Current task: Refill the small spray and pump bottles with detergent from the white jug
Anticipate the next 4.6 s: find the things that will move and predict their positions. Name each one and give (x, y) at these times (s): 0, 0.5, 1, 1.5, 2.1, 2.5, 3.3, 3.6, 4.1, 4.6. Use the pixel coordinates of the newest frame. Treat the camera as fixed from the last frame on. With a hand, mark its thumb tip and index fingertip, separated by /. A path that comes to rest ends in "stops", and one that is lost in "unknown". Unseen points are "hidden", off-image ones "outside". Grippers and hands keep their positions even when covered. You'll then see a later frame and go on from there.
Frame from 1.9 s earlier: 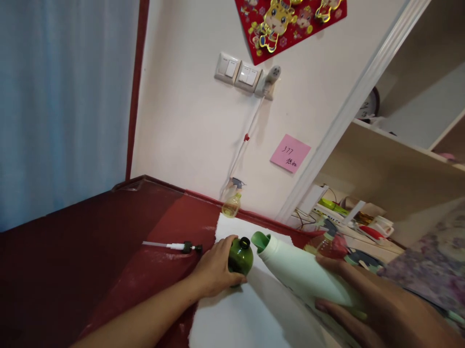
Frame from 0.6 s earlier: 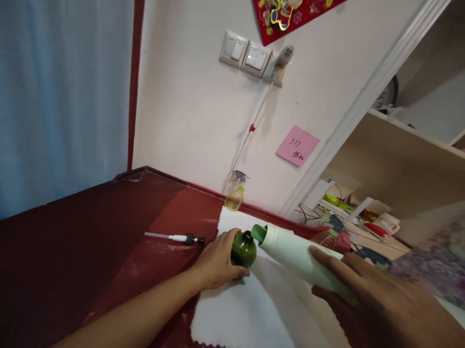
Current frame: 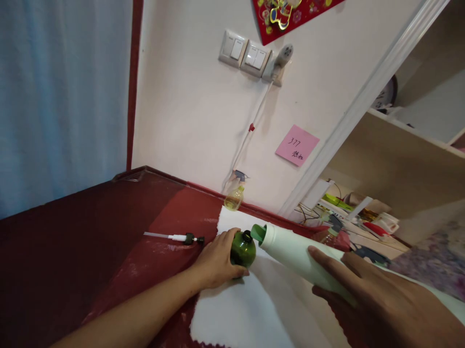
white detergent jug: (346, 279) (347, 277) (348, 277) (351, 278) (355, 277) (356, 278) (358, 278) stops
right hand: (329, 283)/(312, 252) (330, 285)/(312, 254) (331, 285)/(312, 254) (335, 287)/(314, 255) (344, 289)/(319, 254) (344, 290)/(320, 255) (346, 293)/(321, 255) (348, 290)/(322, 255) (348, 293)/(322, 256) (352, 291)/(323, 254)

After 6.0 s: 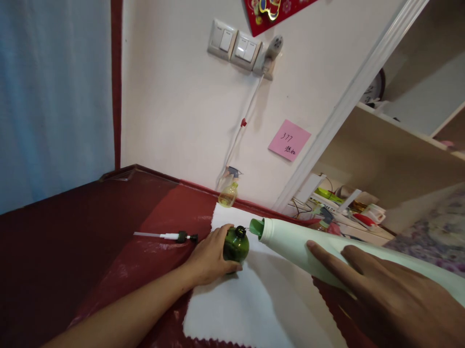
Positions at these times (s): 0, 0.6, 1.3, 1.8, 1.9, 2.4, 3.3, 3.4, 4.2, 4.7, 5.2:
white detergent jug: (346, 268) (346, 268) (345, 268) (345, 268) (343, 270) (332, 267) (272, 220) (273, 220) (277, 220) stops
black pump head with tube: (174, 236) (174, 236) (174, 236) (174, 236) (174, 236) (174, 236) (174, 236) (174, 236) (174, 236) (174, 236) (179, 222)
left hand: (240, 268)/(235, 227) (241, 268)/(235, 227) (241, 268)/(235, 227) (241, 268)/(236, 227) (241, 268)/(236, 227) (239, 266)/(235, 227) (234, 258)/(228, 223) (232, 257)/(227, 222) (235, 251)/(226, 217) (195, 224)/(191, 212) (186, 227)/(185, 219)
right hand: (338, 283)/(312, 248) (340, 283)/(312, 247) (336, 282)/(311, 246) (335, 280)/(308, 246) (331, 280)/(308, 248) (314, 265)/(313, 237) (293, 215)/(299, 208) (295, 218)/(303, 210) (231, 255)/(244, 223) stops

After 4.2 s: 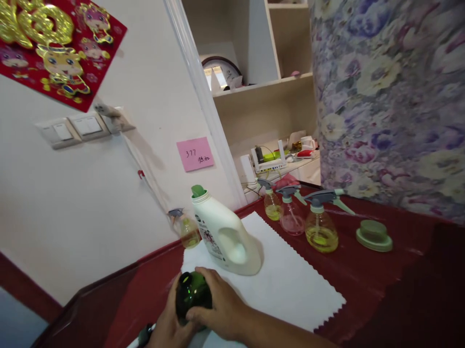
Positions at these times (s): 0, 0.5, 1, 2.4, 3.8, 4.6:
black pump head with tube: (142, 337) (142, 337) (133, 332) (178, 276) (179, 273) (184, 271)
left hand: (201, 306)/(184, 274) (143, 323)/(143, 307) (140, 333)/(142, 319) (184, 281)/(178, 271) (186, 278)/(179, 270) (190, 277)/(183, 271)

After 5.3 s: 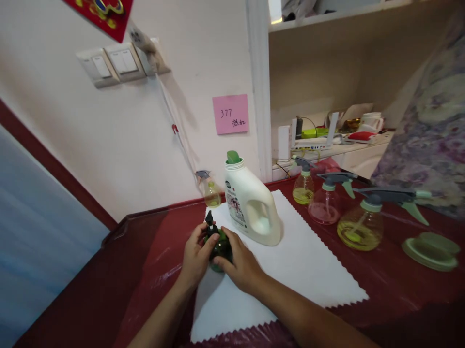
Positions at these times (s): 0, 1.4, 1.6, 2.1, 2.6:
left hand: (217, 233)/(214, 225) (219, 242)/(211, 227) (218, 240)/(212, 233) (217, 240)/(214, 228) (214, 238)/(217, 230)

